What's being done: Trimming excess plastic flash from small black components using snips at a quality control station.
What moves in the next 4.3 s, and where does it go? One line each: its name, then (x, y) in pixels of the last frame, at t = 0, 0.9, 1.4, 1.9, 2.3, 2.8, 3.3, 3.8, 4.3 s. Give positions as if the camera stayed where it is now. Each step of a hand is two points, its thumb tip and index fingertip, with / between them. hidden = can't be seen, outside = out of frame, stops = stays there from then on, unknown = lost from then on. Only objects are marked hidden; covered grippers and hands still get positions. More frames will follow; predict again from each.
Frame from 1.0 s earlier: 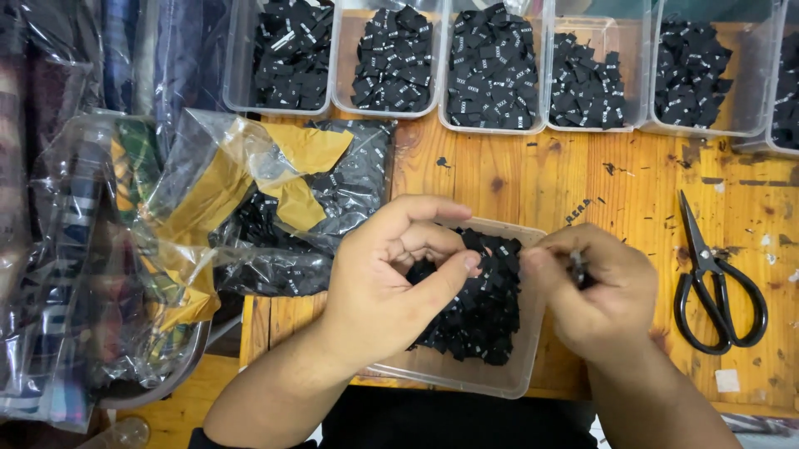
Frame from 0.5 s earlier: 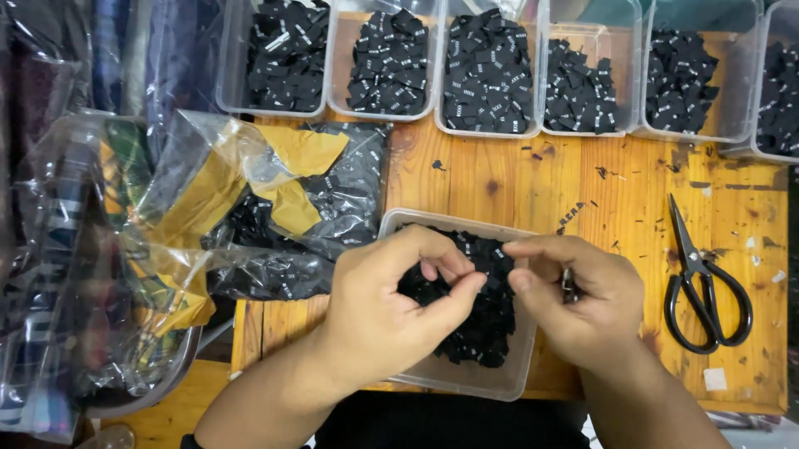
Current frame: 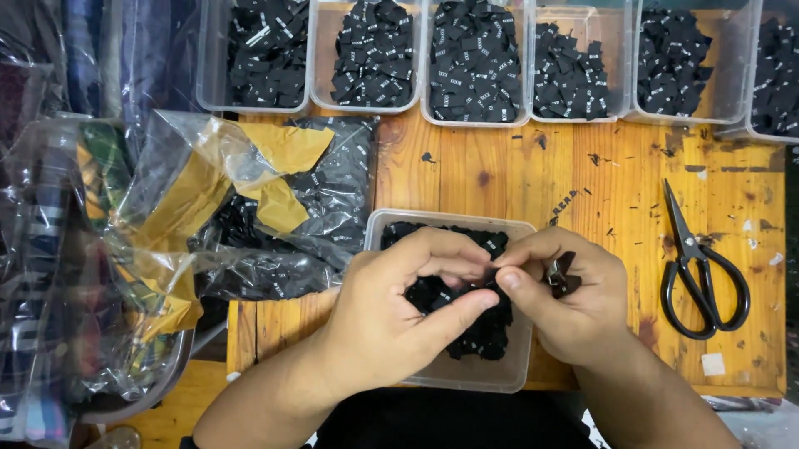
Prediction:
small metal thread snips: (558, 276) (527, 263) (510, 258) (509, 267) (508, 272) (506, 272) (519, 268) (535, 257) (516, 271)
small black tag piece: (491, 276) (463, 246) (463, 242) (458, 244) (461, 255) (460, 254) hidden hidden hidden
left hand: (493, 298)/(482, 261) (462, 250)/(456, 243) (458, 252)/(460, 241) (453, 250)/(453, 238) (458, 259)/(456, 251) (459, 258)/(455, 250) (453, 251)/(449, 238) (440, 241)/(469, 232) (449, 250)/(456, 241)
right hand: (505, 274)/(501, 266) (531, 277)/(508, 245) (501, 275)/(494, 237) (502, 284)/(492, 243) (498, 293)/(490, 251) (498, 290)/(488, 251) (508, 279)/(500, 244) (532, 277)/(528, 236) (505, 292)/(504, 243)

